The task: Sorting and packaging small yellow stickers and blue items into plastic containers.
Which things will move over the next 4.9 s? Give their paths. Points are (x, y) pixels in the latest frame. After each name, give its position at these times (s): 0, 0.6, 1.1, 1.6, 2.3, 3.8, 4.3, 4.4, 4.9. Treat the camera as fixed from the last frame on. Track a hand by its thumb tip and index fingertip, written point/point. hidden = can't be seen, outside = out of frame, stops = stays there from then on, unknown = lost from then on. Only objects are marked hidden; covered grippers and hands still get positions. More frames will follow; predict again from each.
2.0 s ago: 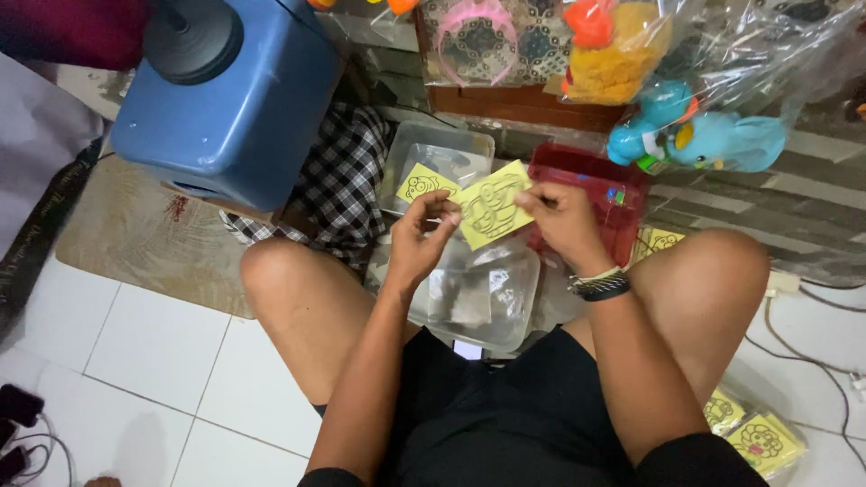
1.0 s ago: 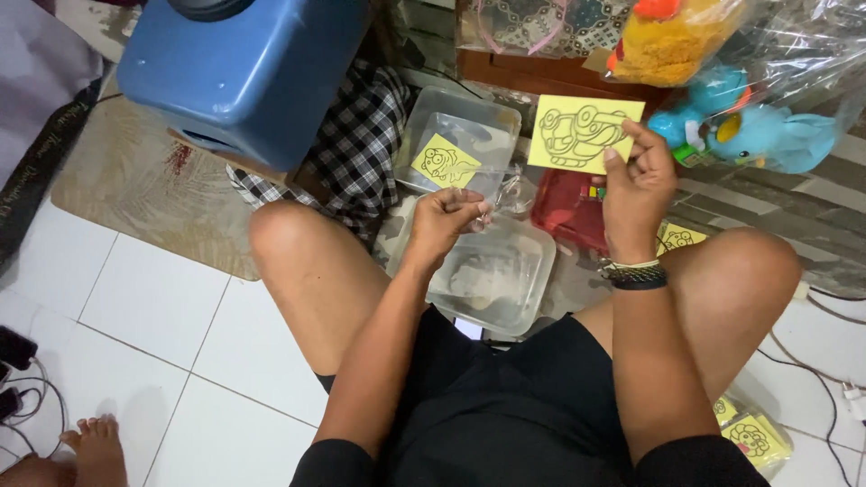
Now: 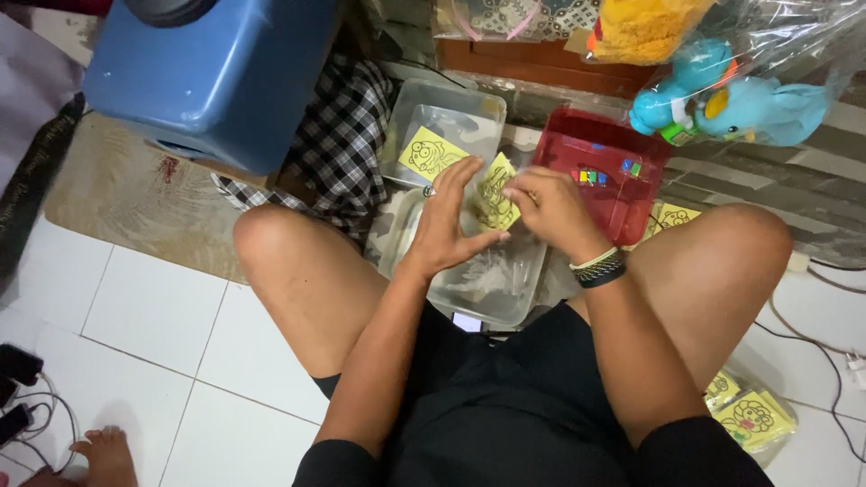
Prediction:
yellow card with car drawing: (497, 193) (500, 216) (540, 145) (514, 189) (537, 144) (482, 214) (476, 228) (481, 215) (469, 203)
clear plastic sleeve: (489, 203) (494, 213) (500, 202) (505, 199) (509, 194) (484, 205) (479, 215) (486, 202) (472, 193)
small multicolored packet strip: (589, 177) (589, 177) (589, 177) (589, 177) (589, 177) (589, 177) (589, 177) (589, 177) (580, 161)
left hand: (508, 235)/(483, 162) (489, 223)/(495, 211) (480, 210)/(477, 199) (485, 213)/(485, 197) (491, 213)/(489, 198) (482, 203)/(476, 203) (482, 205)/(479, 188) (484, 211)/(480, 194) (468, 199)/(462, 189)
right hand: (508, 195)/(506, 197) (507, 207)/(506, 209) (572, 146)/(583, 134) (542, 175)/(539, 167) (577, 135)/(578, 135) (516, 181)/(510, 159) (497, 197)/(500, 157) (509, 182)/(512, 142) (587, 176)/(588, 172)

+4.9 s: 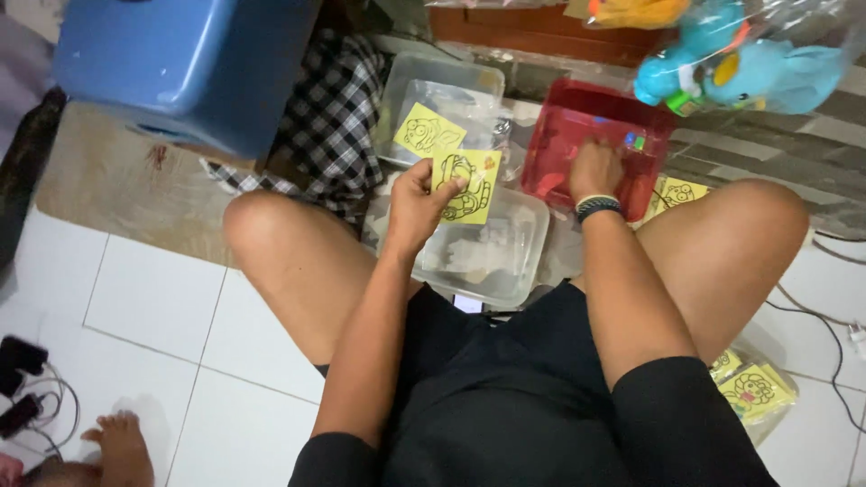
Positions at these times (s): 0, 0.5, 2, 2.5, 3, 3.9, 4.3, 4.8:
yellow card with car drawing: (464, 187) (474, 185) (478, 174) (442, 158) (447, 158) (487, 184) stops
clear plastic sleeve: (467, 176) (477, 175) (480, 166) (441, 147) (446, 145) (488, 177) stops
small multicolored packet strip: (582, 135) (569, 123) (490, 193) (464, 174) (466, 174) (484, 199) (494, 203) (496, 190)
left hand: (463, 182)/(456, 172) (467, 186)/(461, 171) (475, 175)/(467, 164) (438, 155)/(432, 151) (444, 155)/(437, 153) (477, 188)/(477, 176) (479, 184)/(479, 171) (482, 175)/(475, 150)
right hand: (586, 155)/(587, 151) (575, 113)/(574, 105) (520, 148)/(530, 117) (514, 184)/(505, 176) (502, 178)/(504, 179) (529, 143)/(533, 133) (511, 149)/(506, 136) (502, 151)/(506, 156)

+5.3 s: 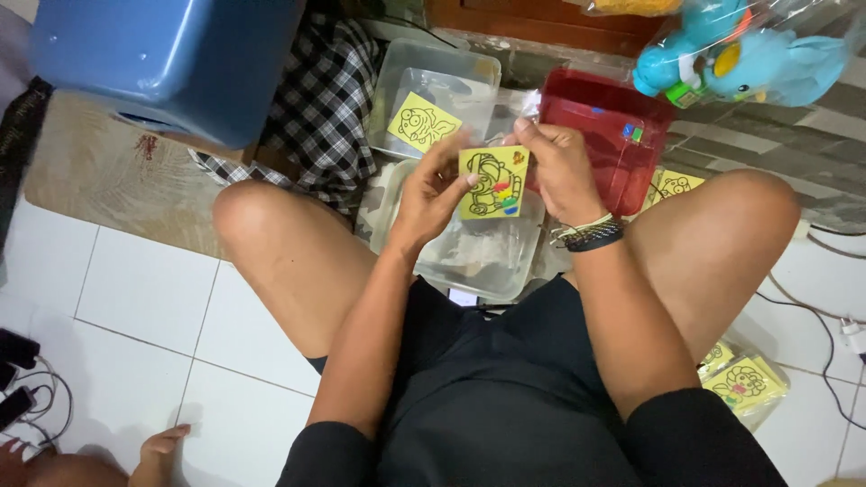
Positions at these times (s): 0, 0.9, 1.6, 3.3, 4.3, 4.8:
yellow card with car drawing: (491, 183) (473, 183) (472, 178) hidden (701, 357) (741, 356)
clear plastic sleeve: (492, 174) (473, 183) (473, 178) hidden (694, 356) hidden
clear plastic sleeve: hidden hidden hidden (466, 247) (458, 248) (474, 185)
small multicolored packet strip: (506, 199) (489, 193) (488, 187) hidden hidden hidden
left hand: (476, 174)/(463, 127) (451, 166)/(451, 156) (451, 167)/(453, 145) (464, 237)/(463, 217) (451, 234)/(457, 231) (463, 183)/(466, 180)
right hand: (522, 120)/(508, 137) (497, 161)/(494, 151) (497, 157)/(495, 140) unknown

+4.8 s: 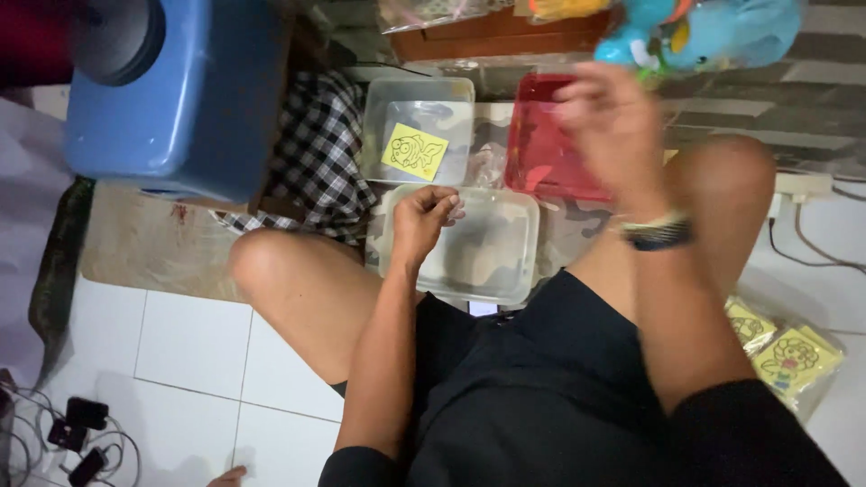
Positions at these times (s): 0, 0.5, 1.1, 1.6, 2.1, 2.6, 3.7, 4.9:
yellow card with fish drawing: (414, 152) (413, 141) (433, 144) (476, 229) (511, 133) (488, 188) (495, 195) (505, 150)
clear plastic sleeve: (463, 200) (351, 126) (360, 138) (470, 200) (440, 149) (433, 172) (484, 189) (487, 178)
left hand: (453, 200)/(455, 197) (342, 160)/(341, 151) (352, 164)/(349, 150) (452, 179)/(449, 164) (447, 175)/(442, 167) (427, 170)/(432, 160) (475, 207)/(475, 194) (477, 203)/(476, 191)
right hand: (575, 117)/(586, 78) (426, 148)/(430, 124) (452, 142)/(439, 117) (483, 199)/(481, 199) (540, 126)/(547, 102) (506, 151)/(501, 160) (501, 177)/(493, 174) (528, 128)/(526, 122)

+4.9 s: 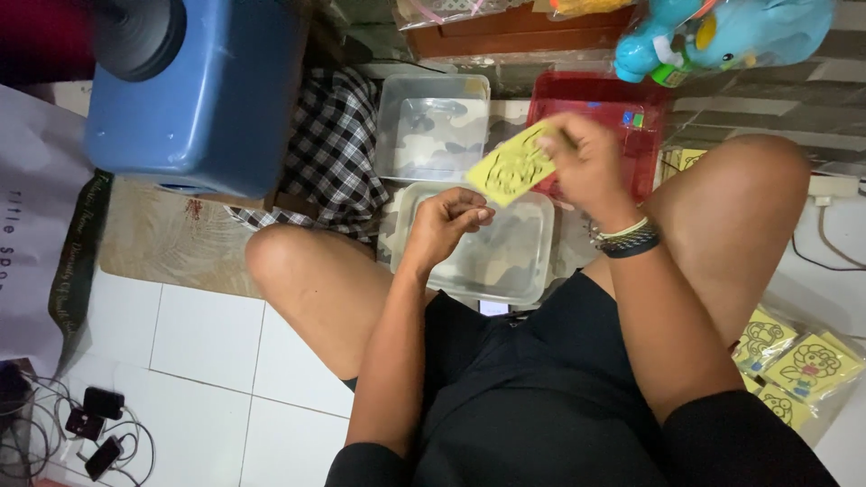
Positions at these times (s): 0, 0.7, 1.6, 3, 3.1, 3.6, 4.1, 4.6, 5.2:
yellow card with fish drawing: (514, 164) (512, 175) (492, 202) (447, 200) (448, 200) (448, 200) (458, 206) (473, 208) (468, 209)
clear plastic sleeve: (495, 189) (503, 184) (494, 194) (445, 187) (445, 187) (445, 186) (459, 193) (473, 200) (468, 194)
thin wooden stick: hidden hidden hidden hidden hidden hidden (509, 144) (493, 187) hidden
left hand: (485, 214)/(484, 203) (490, 219)/(487, 207) (486, 217)/(484, 210) (443, 181)/(436, 173) (443, 182)/(437, 175) (444, 180)/(438, 174) (458, 190)/(450, 178) (475, 200)/(471, 186) (469, 194)/(461, 180)
right hand: (537, 141)/(535, 136) (532, 148)/(531, 142) (504, 176)/(495, 169) (503, 191)/(493, 173) (508, 189)/(495, 177) (511, 172)/(498, 171) (521, 128)/(528, 125) (484, 172)/(488, 169) (506, 148)/(506, 121)

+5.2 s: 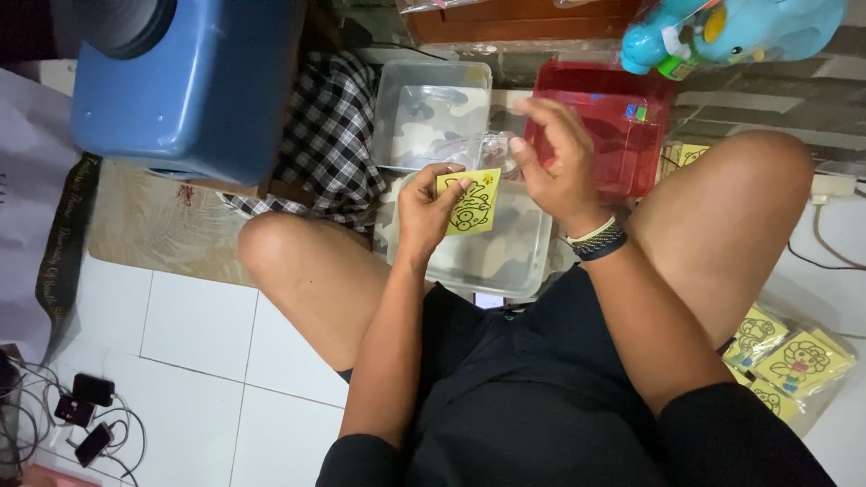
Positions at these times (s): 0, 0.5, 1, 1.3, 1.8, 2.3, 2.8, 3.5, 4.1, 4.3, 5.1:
yellow card with fish drawing: (468, 202) (462, 197) (451, 171) (447, 172) (449, 175) (457, 176) (432, 166) (422, 169) (452, 171) (471, 177) (485, 191)
clear plastic sleeve: (468, 187) (460, 183) (449, 157) (443, 158) (447, 161) (458, 161) (428, 149) (422, 155) (453, 156) (474, 165) (487, 182)
small blue and green packet: (636, 112) (636, 112) (636, 112) (616, 109) (577, 101) (529, 90) (479, 134) (481, 128) (527, 54) (524, 119) (498, 168)
left hand: (469, 186)/(461, 173) (465, 179)/(456, 163) (450, 177)/(446, 170) (444, 174)/(438, 170) (449, 177)/(440, 175) (451, 182)/(446, 170) (430, 173)/(426, 166) (418, 177)/(413, 165) (445, 179)/(438, 164) (463, 185)/(456, 173) (479, 193)/(476, 179)
right hand: (509, 140)/(509, 111) (488, 172)/(488, 170) (580, 121)/(591, 106) (588, 121)/(592, 105) (583, 144)/(583, 132) (568, 91)/(568, 74) (511, 107)/(496, 102) (493, 130)/(499, 121) (543, 59)/(544, 52) (547, 120)/(545, 111) (502, 152)/(495, 143)

